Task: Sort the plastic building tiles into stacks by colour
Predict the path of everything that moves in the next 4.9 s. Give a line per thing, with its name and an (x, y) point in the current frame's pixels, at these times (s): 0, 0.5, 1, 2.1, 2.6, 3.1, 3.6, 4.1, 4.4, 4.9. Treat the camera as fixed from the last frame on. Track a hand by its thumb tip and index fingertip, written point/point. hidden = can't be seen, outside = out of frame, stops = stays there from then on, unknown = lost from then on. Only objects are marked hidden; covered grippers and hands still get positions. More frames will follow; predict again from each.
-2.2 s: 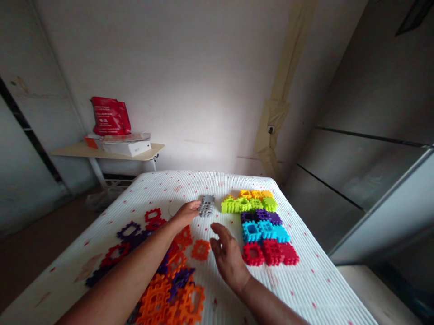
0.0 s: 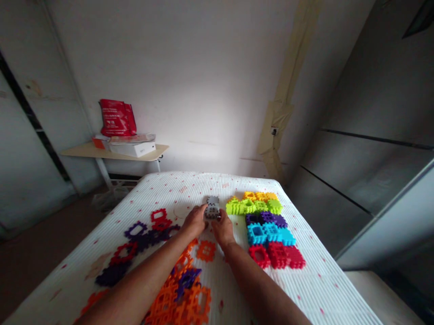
grey triangular tile: hidden hidden hidden hidden hidden hidden hidden (149, 280) (149, 280) (140, 285)
left hand: (205, 224)/(208, 206) (211, 213)/(209, 206) (198, 220)/(202, 204) outside outside outside outside/(131, 319) (125, 314)/(145, 308) (129, 309)/(141, 306) (127, 285)/(138, 277)
right hand: (215, 223)/(214, 210) (215, 222)/(214, 209) (217, 225)/(218, 210) outside outside outside outside outside outside outside

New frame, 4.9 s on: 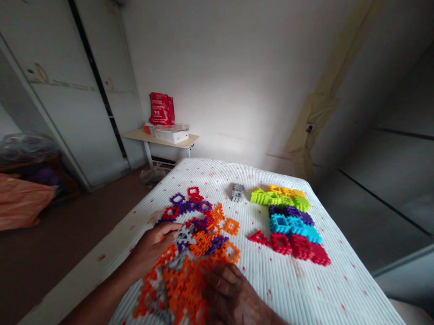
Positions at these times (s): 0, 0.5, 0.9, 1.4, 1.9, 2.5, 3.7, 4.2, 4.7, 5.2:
grey triangular tile: (184, 236) (224, 207) (235, 206) stops
orange square tile: (231, 227) (231, 227) (231, 227) (231, 227) (231, 227) (231, 227) (230, 227) (234, 224) (260, 278) (251, 284)
left hand: (177, 232)/(182, 230) (219, 211)/(226, 205) (235, 204)/(231, 205) (226, 211)/(233, 210) (228, 209)/(233, 210) (230, 209)/(234, 210) (152, 211)/(155, 214) (152, 211)/(155, 213) unknown
right hand: (205, 321)/(202, 294) (202, 324)/(203, 295) (203, 316)/(202, 296) (202, 313)/(203, 293) (202, 312)/(202, 294) (202, 315)/(202, 293) (231, 232)/(234, 226) (235, 233)/(234, 223) (264, 290)/(256, 279) (256, 294)/(252, 289)

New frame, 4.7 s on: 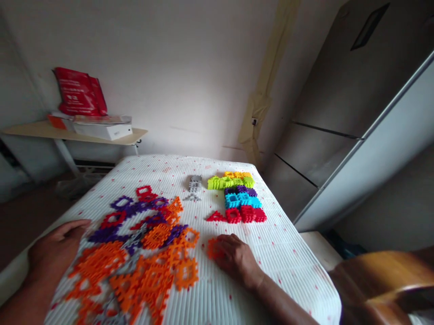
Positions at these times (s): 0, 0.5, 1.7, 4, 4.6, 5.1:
orange square tile: (216, 249) (209, 256) (180, 281) (263, 231) stops
right hand: (219, 256)/(213, 251) (212, 262)/(209, 259) (187, 295)/(190, 291) (264, 234)/(266, 231) (261, 236)/(261, 232) (220, 227)/(217, 228)

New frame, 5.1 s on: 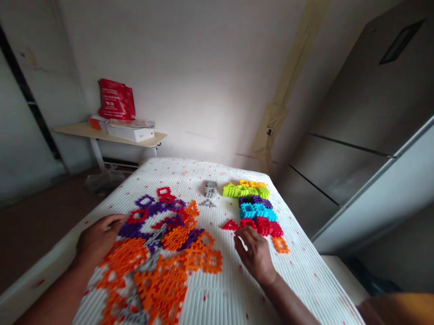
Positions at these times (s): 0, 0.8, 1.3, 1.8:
purple square tile: (177, 206) (170, 202) (165, 207) (180, 203)
right hand: (240, 237)/(236, 237) (168, 211)/(166, 210) (164, 209)/(166, 210) (187, 216)/(186, 215)

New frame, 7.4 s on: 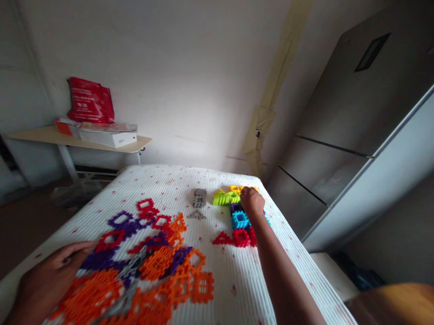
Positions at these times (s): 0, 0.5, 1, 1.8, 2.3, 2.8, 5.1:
purple square tile: (243, 203) (235, 208) stops
purple square tile: (142, 223) (142, 223) (142, 223) (142, 223) (138, 224) (171, 229) (203, 230)
right hand: (243, 195)/(242, 194) (230, 207)/(229, 205) (230, 207)/(231, 204) (150, 227)/(147, 228) (138, 232)/(142, 229) (181, 227)/(182, 228) (197, 237)/(207, 227)

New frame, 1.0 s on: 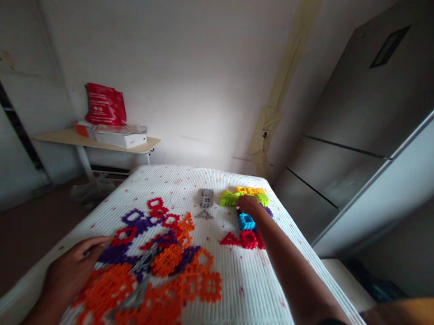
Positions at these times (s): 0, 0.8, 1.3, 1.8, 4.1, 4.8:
purple square tile: (152, 221) (152, 221) (148, 222) (180, 228) (210, 229) (242, 205)
right hand: (237, 208)/(238, 205) (160, 225)/(157, 225) (149, 229)/(152, 227) (190, 226)/(191, 227) (204, 236)/(215, 227) (240, 204)/(248, 200)

